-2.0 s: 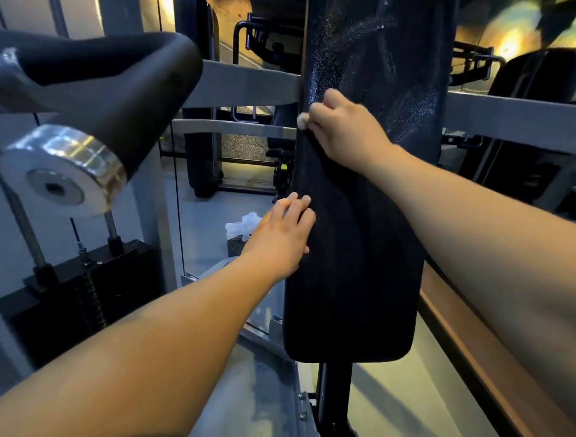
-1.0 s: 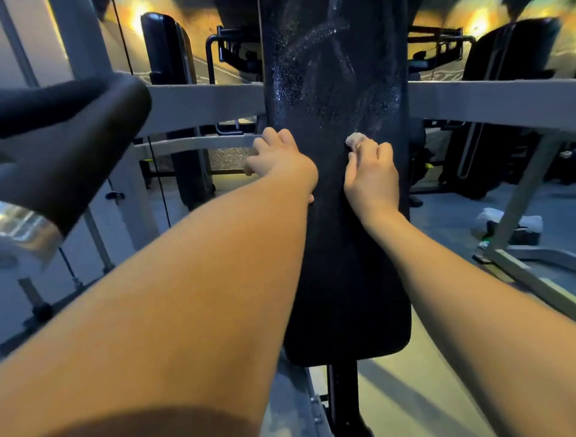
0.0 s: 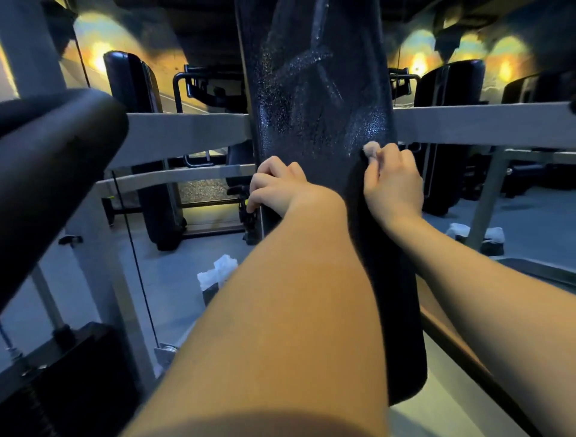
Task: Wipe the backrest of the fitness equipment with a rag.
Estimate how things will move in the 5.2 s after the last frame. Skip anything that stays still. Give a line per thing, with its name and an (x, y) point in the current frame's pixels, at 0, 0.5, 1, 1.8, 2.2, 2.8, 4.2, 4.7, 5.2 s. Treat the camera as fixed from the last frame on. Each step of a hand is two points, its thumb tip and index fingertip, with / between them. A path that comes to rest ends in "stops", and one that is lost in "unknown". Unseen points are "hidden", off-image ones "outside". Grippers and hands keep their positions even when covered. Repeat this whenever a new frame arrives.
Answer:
crumpled beige rag: (371, 149) (339, 153) (356, 142) (345, 135) (381, 128) (377, 145) (378, 91) (330, 124) (320, 141)
left hand: (293, 206)/(281, 175) (302, 217)/(282, 174) (299, 224)/(277, 179) (298, 220)/(289, 161) (300, 223)/(292, 166) (300, 221)/(293, 168) (300, 221)/(292, 165) (301, 220)/(290, 161) (301, 223)/(289, 162)
right hand: (376, 160)/(383, 162) (341, 168)/(346, 168) (364, 150)/(368, 148) (345, 149)/(343, 143) (382, 139)/(383, 135) (393, 134)/(397, 140) (384, 95)/(384, 92) (338, 128)/(335, 128) (323, 144)/(326, 145)

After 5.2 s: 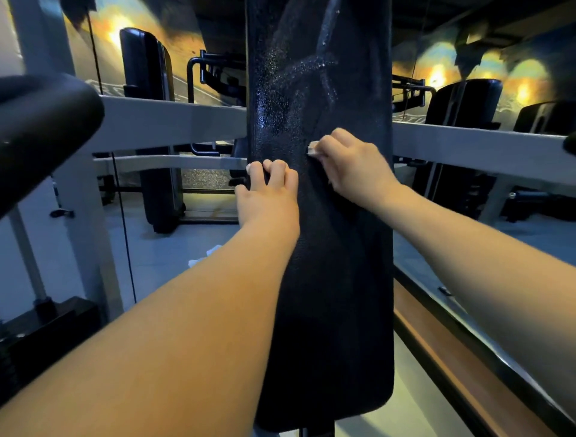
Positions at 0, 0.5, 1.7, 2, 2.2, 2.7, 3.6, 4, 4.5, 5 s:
crumpled beige rag: (313, 149) (311, 114) (286, 57) (263, 106) (261, 78) (254, 98) (271, 221) (320, 172) (312, 155) (238, 103)
left hand: (286, 227)/(281, 165) (285, 227)/(279, 162) (284, 228)/(277, 162) (284, 229)/(277, 161) (284, 230)/(277, 162) (284, 226)/(275, 162) (279, 265)/(234, 208) (270, 193)/(249, 187) (260, 194)/(243, 177) (233, 208)/(251, 217)
right hand: (315, 152)/(319, 153) (311, 116)/(314, 117) (286, 57)/(292, 61) (266, 103)/(276, 105) (264, 86)/(268, 88) (257, 97)/(267, 106) (277, 227)/(281, 228) (320, 157)/(321, 148) (314, 157)/(311, 141) (260, 109)/(242, 104)

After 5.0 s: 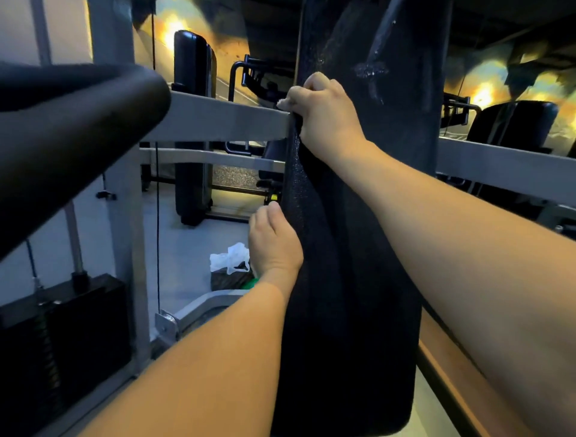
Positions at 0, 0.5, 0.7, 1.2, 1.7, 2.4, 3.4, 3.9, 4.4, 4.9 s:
crumpled beige rag: (284, 105) (276, 190) (272, 242) (363, 131) (329, 180) (449, 46) outside (572, 71) (478, 167) (446, 207)
left hand: (267, 206)/(283, 218) (223, 217)/(239, 224) (222, 208)/(240, 219) (276, 150)/(274, 172) (280, 152)/(279, 187) (411, 32)/(413, 46) outside (531, 49)/(526, 56) (432, 126)/(376, 134) (413, 157)/(346, 141)
right hand: (306, 112)/(288, 106) (297, 200)/(288, 196) (290, 243)/(282, 245) (373, 138)/(367, 125) (346, 193)/(327, 172) (449, 8)/(453, 35) outside (563, 73)/(570, 58) (488, 164)/(471, 159) (437, 199)/(438, 197)

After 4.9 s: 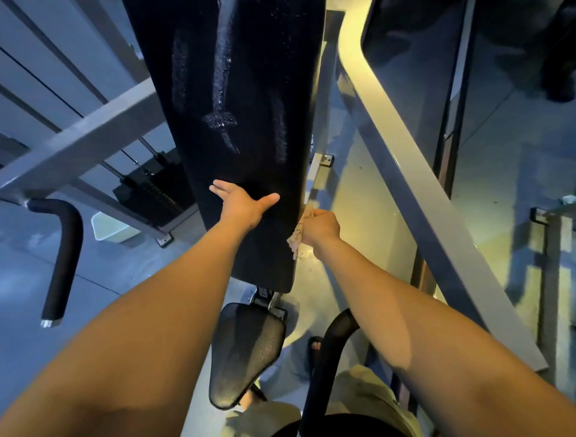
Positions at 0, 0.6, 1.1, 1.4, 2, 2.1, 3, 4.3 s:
crumpled beige rag: (299, 233) (302, 148) (318, 107) (308, 156) (325, 68) (329, 17) outside (313, 135)
right hand: (306, 219)/(298, 224) (320, 137)/(311, 145) (325, 121)/(313, 134) (315, 163)/(313, 142) (333, 86)/(316, 99) (334, 46)/(326, 19) outside (318, 134)/(306, 132)

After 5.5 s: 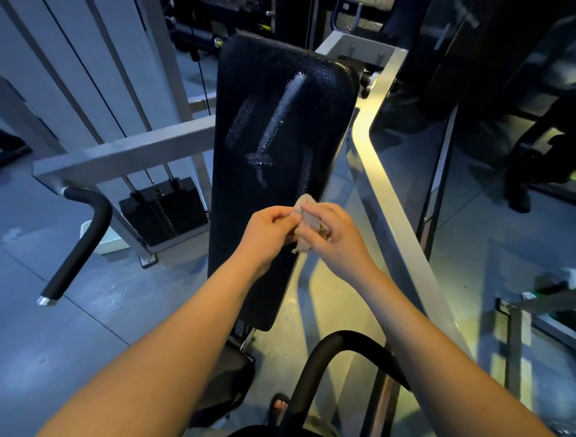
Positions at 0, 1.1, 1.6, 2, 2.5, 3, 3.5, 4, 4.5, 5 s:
crumpled beige rag: (307, 219) (286, 192) (284, 205) (296, 150) (298, 174) (315, 116) (322, 91) (295, 181) (300, 155) (302, 161)
left hand: (298, 215)/(307, 218) (280, 239)/(241, 203) (277, 241)/(240, 204) (278, 241)/(239, 204) (280, 242)/(240, 203) (281, 242)/(240, 203) (281, 243)/(238, 204) (279, 243)/(238, 204) (279, 242)/(239, 204) (251, 214)/(230, 195)
right hand: (300, 224)/(300, 208) (292, 203)/(289, 192) (296, 205)/(292, 202) (309, 160)/(303, 150) (323, 168)/(316, 166) (333, 120)/(325, 102) (346, 99)/(342, 70) (306, 189)/(300, 169) (311, 163)/(302, 138) (317, 167)/(308, 140)

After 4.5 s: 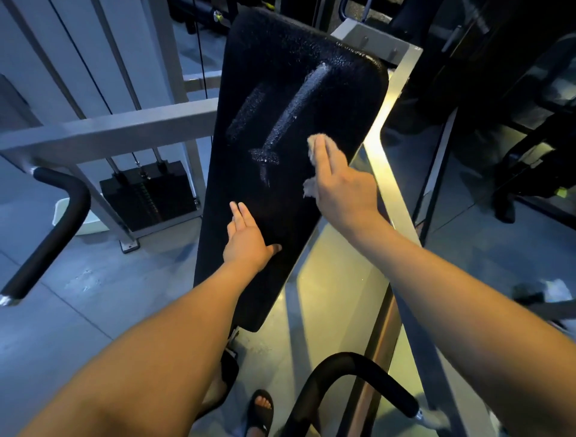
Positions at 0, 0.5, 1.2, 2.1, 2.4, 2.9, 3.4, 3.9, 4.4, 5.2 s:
crumpled beige rag: (314, 158) (316, 165) (265, 176) (244, 170) (249, 184) (273, 234) (235, 245) (188, 244) (224, 223) (271, 202)
left hand: (279, 247)/(238, 202) (251, 215)/(229, 192) (254, 236)/(217, 188) (252, 240)/(217, 189) (245, 243)/(217, 191) (232, 233)/(223, 202) (220, 243)/(223, 230) (170, 224)/(187, 228) (216, 207)/(231, 208) (268, 195)/(279, 202)
right hand: (327, 168)/(318, 138) (333, 174)/(325, 142) (274, 184)/(271, 170) (249, 167)/(253, 166) (257, 184)/(262, 186) (280, 244)/(278, 238) (238, 227)/(240, 232) (205, 241)/(200, 246) (263, 216)/(258, 222) (273, 199)/(280, 195)

